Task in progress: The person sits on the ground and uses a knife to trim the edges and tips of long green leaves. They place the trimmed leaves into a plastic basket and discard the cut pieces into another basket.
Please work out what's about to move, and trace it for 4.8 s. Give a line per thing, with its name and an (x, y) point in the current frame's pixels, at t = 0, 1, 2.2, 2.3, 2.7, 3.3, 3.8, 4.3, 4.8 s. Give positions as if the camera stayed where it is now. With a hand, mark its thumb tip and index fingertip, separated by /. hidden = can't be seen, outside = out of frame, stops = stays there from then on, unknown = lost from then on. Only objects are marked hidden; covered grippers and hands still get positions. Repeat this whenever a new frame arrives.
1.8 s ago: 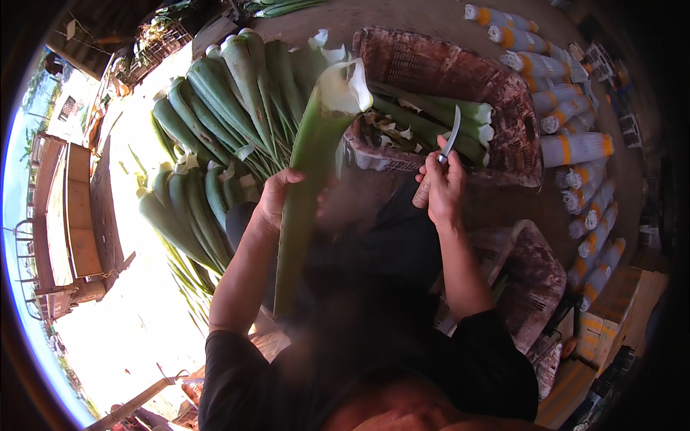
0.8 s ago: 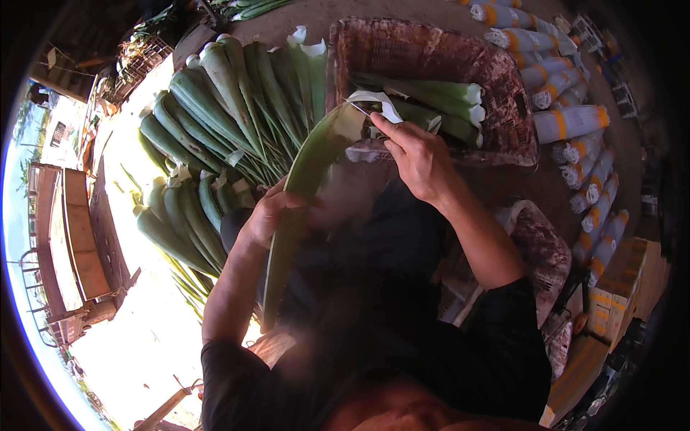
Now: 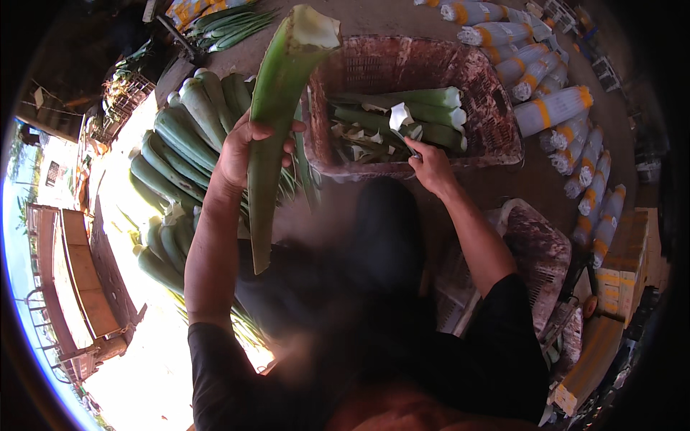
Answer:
curved knife: (408, 145) (354, 108) (376, 131) (390, 134) (372, 178) (379, 176) (373, 182) (377, 196) (370, 207)
long green aloe leaf: (272, 124) (349, 411) (318, 397) (315, 396) (315, 400) hidden hidden hidden hidden
long green aloe leaf: hidden (242, 246) (242, 246) (242, 246) (242, 246) (232, 241) (205, 245) (224, 225) (306, 109)
left hand: (268, 131)/(295, 108) (345, 403)/(342, 405) (318, 387)/(320, 386) (318, 386)/(320, 386) (282, 416)/(285, 417) (250, 250)/(236, 256) (224, 260)/(215, 256) (246, 269)/(214, 245) (307, 148)/(287, 103)
right hand: (411, 152)/(406, 130) (353, 115)/(341, 102) (379, 146)/(366, 117) (381, 144)/(370, 116) (370, 191)/(360, 166) (376, 193)/(373, 167) (372, 198)/(366, 175) (377, 214)/(367, 189) (374, 227)/(365, 204)

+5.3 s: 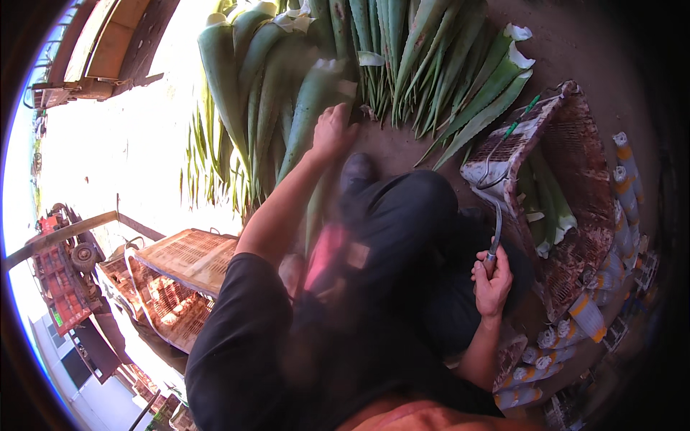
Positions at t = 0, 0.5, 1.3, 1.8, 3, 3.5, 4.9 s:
curved knife: (493, 253) (491, 240) (483, 243) (490, 241) (490, 247) (484, 244) (508, 257)
long green aloe leaf: (306, 121) (309, 113) (480, 203) hidden hidden hidden hidden
long green aloe leaf: hidden hidden (312, 116) (312, 116) (298, 107) (331, 111) (401, 215)
left hand: (358, 127)/(344, 104) (314, 136)/(294, 127) (435, 164)/(426, 128) (390, 89)/(369, 54) (295, 127)/(272, 105) (333, 129)/(311, 103) (386, 178)/(428, 215)
right hand: (477, 264)/(490, 240) (478, 254)/(489, 226) (470, 258)/(484, 234) (475, 257)/(486, 236) (475, 260)/(487, 237) (470, 260)/(482, 235) (499, 260)/(512, 241)

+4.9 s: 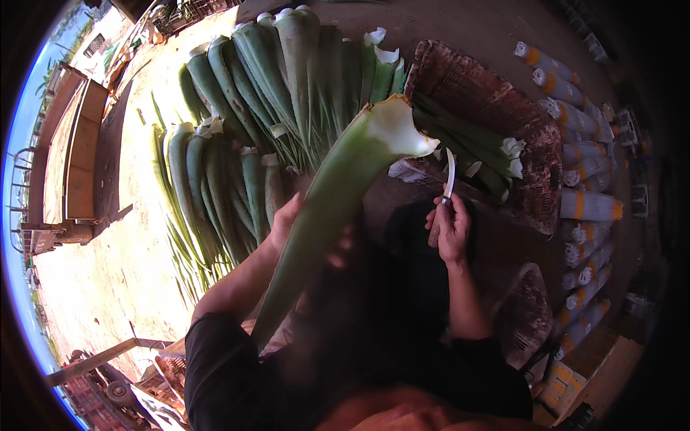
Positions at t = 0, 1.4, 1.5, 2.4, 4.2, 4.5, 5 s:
curved knife: (445, 199) (488, 135) (491, 131) (502, 164) (518, 187) (520, 277) hidden
long green aloe leaf: (321, 213) (413, 178) (420, 171) (457, 146) (452, 112) (549, 238) (476, 339)
left hand: (293, 194)/(347, 205) (400, 184)/(407, 193) (407, 178)/(413, 184) (457, 157)/(455, 139) (375, 31)/(403, 19) (544, 208)/(563, 204) (467, 133)/(458, 122)
right hand: (437, 206)/(442, 186) (490, 160)/(493, 136) (491, 162)/(494, 138) (499, 171)/(506, 151) (512, 202)/(505, 197) (503, 320)/(511, 262) (474, 346)/(472, 339)

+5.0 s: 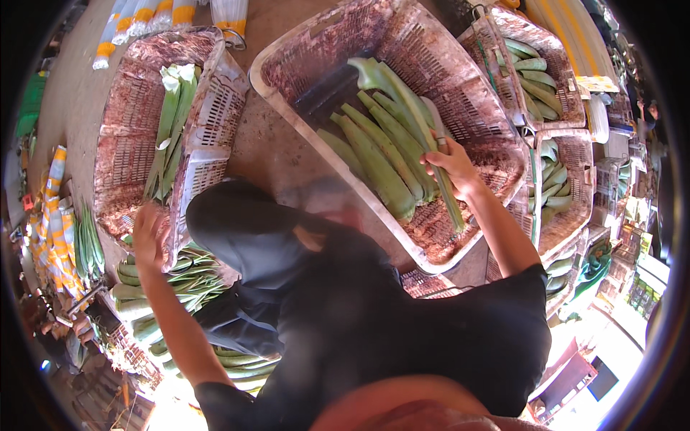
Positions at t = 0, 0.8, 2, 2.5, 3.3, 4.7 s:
curved knife: hidden hidden (180, 254) (184, 253) (180, 313) (182, 253)
long green aloe leaf: (420, 131) (356, 154) hidden hidden hidden hidden
long green aloe leaf: hidden hidden (165, 304) (163, 308) (177, 370) (153, 377)
left hand: (150, 212)/(149, 206) (211, 383)/(213, 385) (162, 296)/(166, 311) (160, 303)/(160, 302) (206, 405)/(174, 396) (152, 358)/(139, 343)
right hand: (422, 158)/(422, 133) (359, 172)/(370, 167) (195, 273)/(189, 260) (197, 270)/(191, 260) (196, 323)/(167, 307) (195, 257)/(167, 249)

